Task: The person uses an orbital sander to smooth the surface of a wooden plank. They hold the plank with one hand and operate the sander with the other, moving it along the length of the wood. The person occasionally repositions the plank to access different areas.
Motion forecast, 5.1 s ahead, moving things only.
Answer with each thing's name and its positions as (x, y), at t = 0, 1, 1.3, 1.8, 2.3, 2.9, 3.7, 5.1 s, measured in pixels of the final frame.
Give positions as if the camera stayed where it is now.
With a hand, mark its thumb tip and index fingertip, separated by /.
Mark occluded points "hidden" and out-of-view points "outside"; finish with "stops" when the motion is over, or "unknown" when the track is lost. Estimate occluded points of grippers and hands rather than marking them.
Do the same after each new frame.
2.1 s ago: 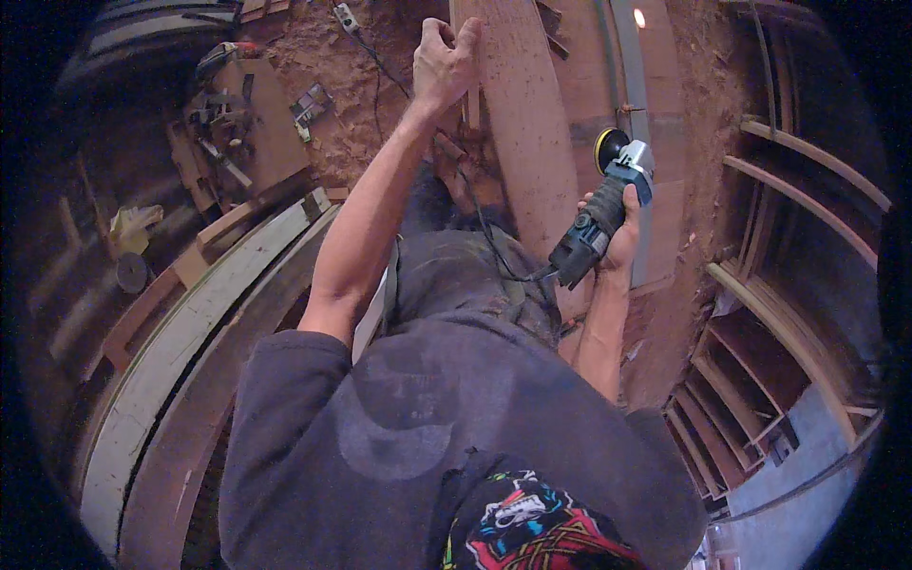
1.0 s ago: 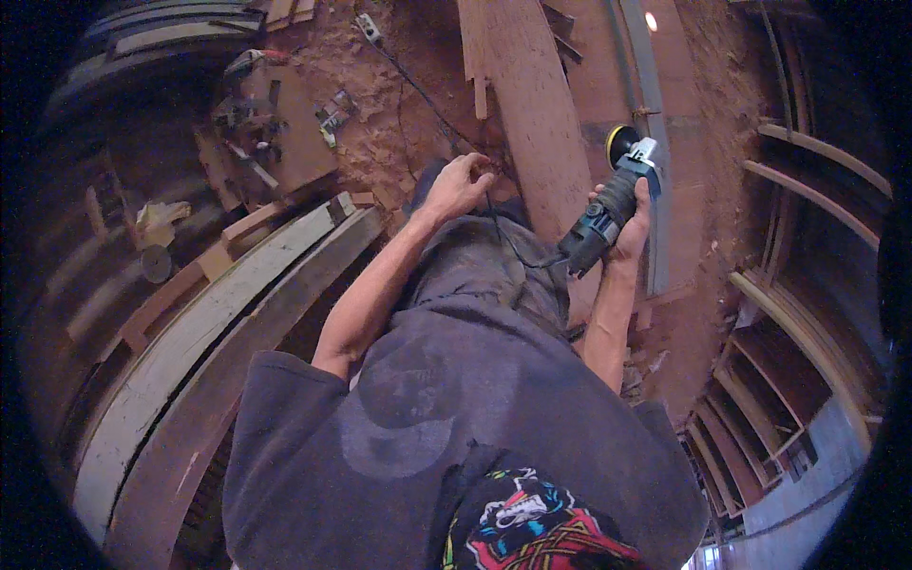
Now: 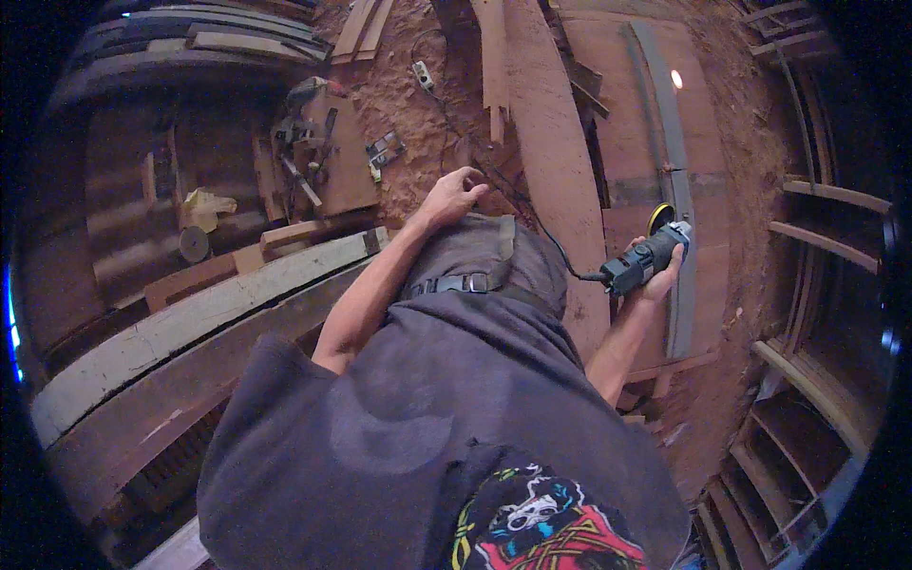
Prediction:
blue and silver sander with yellow disc: (648, 255) (651, 269) (649, 266) (649, 269) (642, 275) (647, 267) (643, 256) (653, 255)
wooden plank with tenon end: (492, 50) (528, 32) (547, 16) (537, 11) (509, 34) (503, 35) outside outside
left hand: (485, 188)/(478, 179) (566, 35)/(520, 7) (546, 64)/(536, 28) (538, 22)/(545, 23) (519, 39)/(533, 32) (512, 45)/(463, 43) (498, 46)/(518, 53) outside
right hand: (683, 246)/(651, 235) (689, 259)/(652, 248) (688, 258)/(655, 247) (688, 267)/(656, 256) (684, 275)/(651, 264) (688, 261)/(655, 250) (685, 251)/(647, 238) (694, 246)/(652, 237)

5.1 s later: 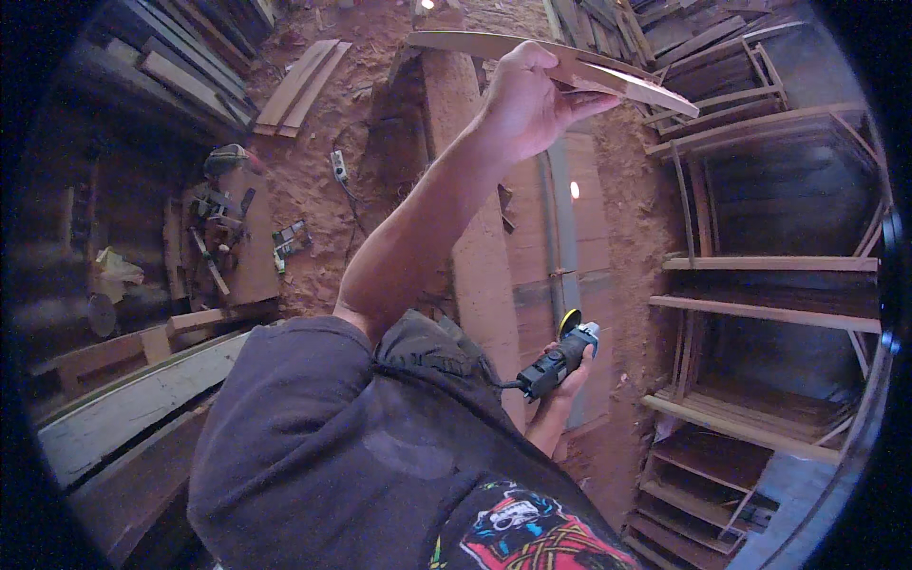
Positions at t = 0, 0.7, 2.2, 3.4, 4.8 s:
wooden plank with tenon end: (542, 57) (508, 141) (467, 173) (491, 112) (457, 158)
left hand: (558, 53)/(596, 53) (507, 159)/(510, 171) (464, 215)/(435, 211) (526, 109)/(524, 110) (495, 204)/(458, 172)

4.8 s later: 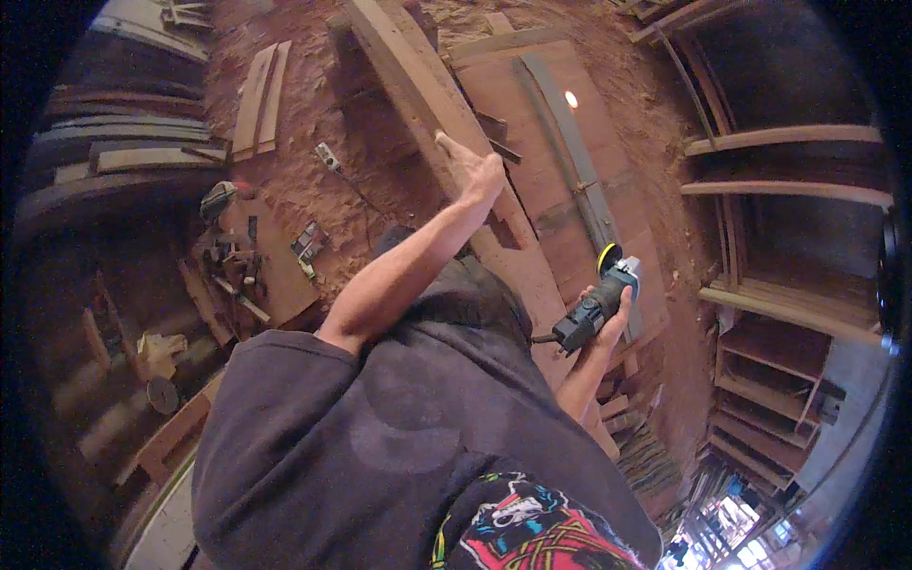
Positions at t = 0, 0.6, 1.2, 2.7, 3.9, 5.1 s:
blue and silver sander with yellow disc: (597, 302) (602, 306) (590, 288) (544, 265) (513, 223) (517, 225)
left hand: (490, 157)/(439, 135) (499, 137)/(454, 109) (549, 316)/(558, 279) (494, 286)/(518, 244) (494, 129)/(499, 101) (496, 129)/(500, 102)
right hand: (635, 290)/(598, 287) (633, 287)/(601, 291) (609, 273)/(585, 278) (554, 254)/(538, 256) (517, 204)/(511, 219) (520, 205)/(514, 222)

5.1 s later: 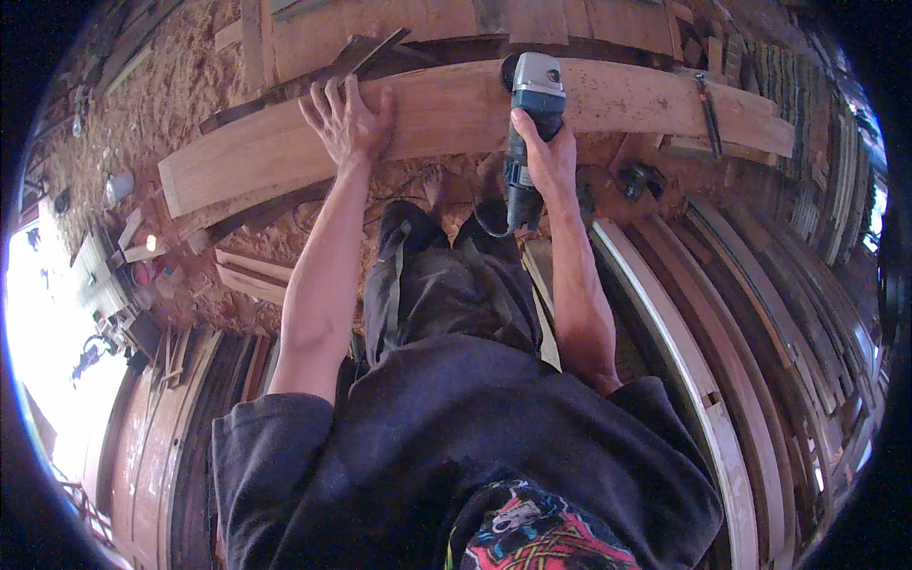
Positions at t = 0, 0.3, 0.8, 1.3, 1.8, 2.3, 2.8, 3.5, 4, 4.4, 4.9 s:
blue and silver sander with yellow disc: (532, 125) (526, 128) (524, 130) (526, 129) (532, 128) (534, 134) (532, 141) (522, 144) (519, 140) (521, 147) (528, 153)
right hand: (511, 115)/(522, 121) (507, 118)/(519, 124) (506, 122)/(516, 127) (507, 118)/(516, 121) (513, 117)/(520, 124) (513, 126)/(526, 127) (508, 137)/(523, 142) (501, 141)/(512, 143) (499, 133)/(511, 134) (501, 142)/(516, 142) (501, 149)/(514, 150)

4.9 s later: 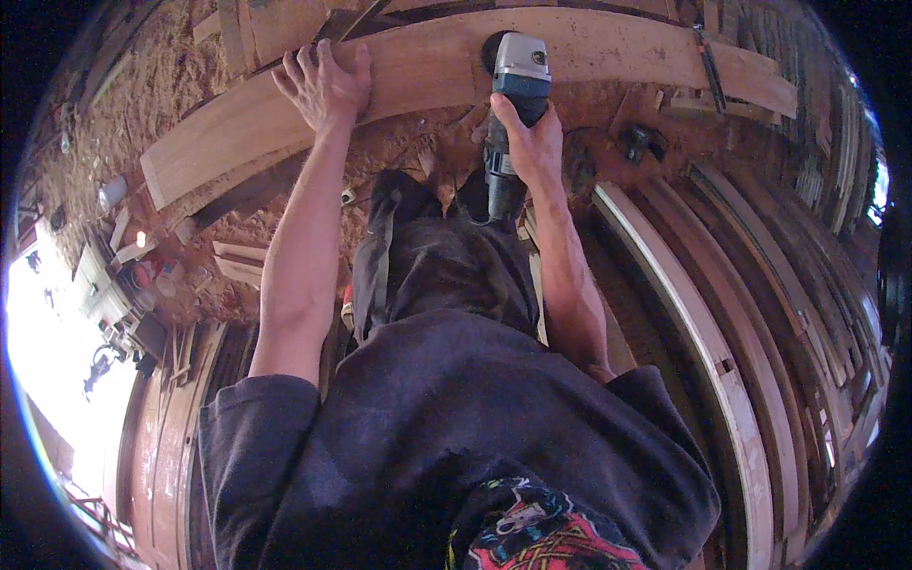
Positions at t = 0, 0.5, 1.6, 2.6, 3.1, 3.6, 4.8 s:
blue and silver sander with yellow disc: (517, 105) (515, 113) (510, 127) (509, 143) (523, 140) (517, 133) (519, 98)
right hand: (487, 102)/(503, 104) (488, 109)/(506, 109) (490, 124)/(507, 124) (483, 145)/(505, 140) (496, 141)/(516, 137) (493, 132)/(514, 128) (494, 91)/(509, 93)

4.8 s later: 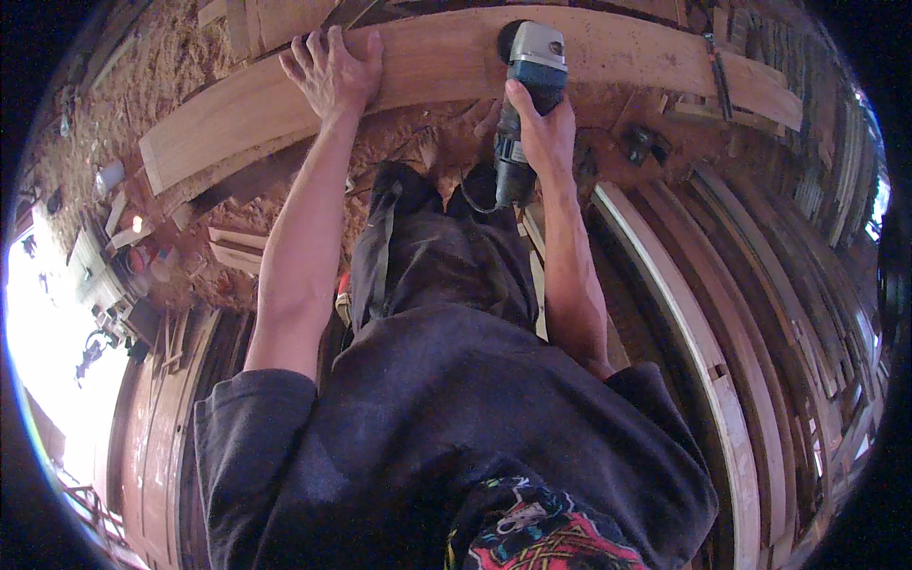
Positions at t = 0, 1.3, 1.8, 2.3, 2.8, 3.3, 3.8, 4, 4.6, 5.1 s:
blue and silver sander with yellow disc: (530, 95) (629, 162) (630, 195) (629, 196) (628, 200) (614, 178) (553, 122) (550, 121) stops
wooden plank with tenon end: (319, 85) (319, 85) (333, 83) (308, 46) (315, 57) (337, 63) stops
left hand: (376, 38)/(333, 25) (322, 130)/(310, 60) (289, 151)/(305, 67) (309, 52)/(280, 23) (317, 68)/(283, 49) (336, 64)/(308, 32) (336, 53)/(304, 33) stops
right hand: (506, 87)/(520, 89) (640, 150)/(631, 151) (645, 188)/(631, 182) (647, 188)/(630, 185) (644, 190)/(632, 185) (622, 171)/(615, 168) (537, 116)/(545, 113) stops

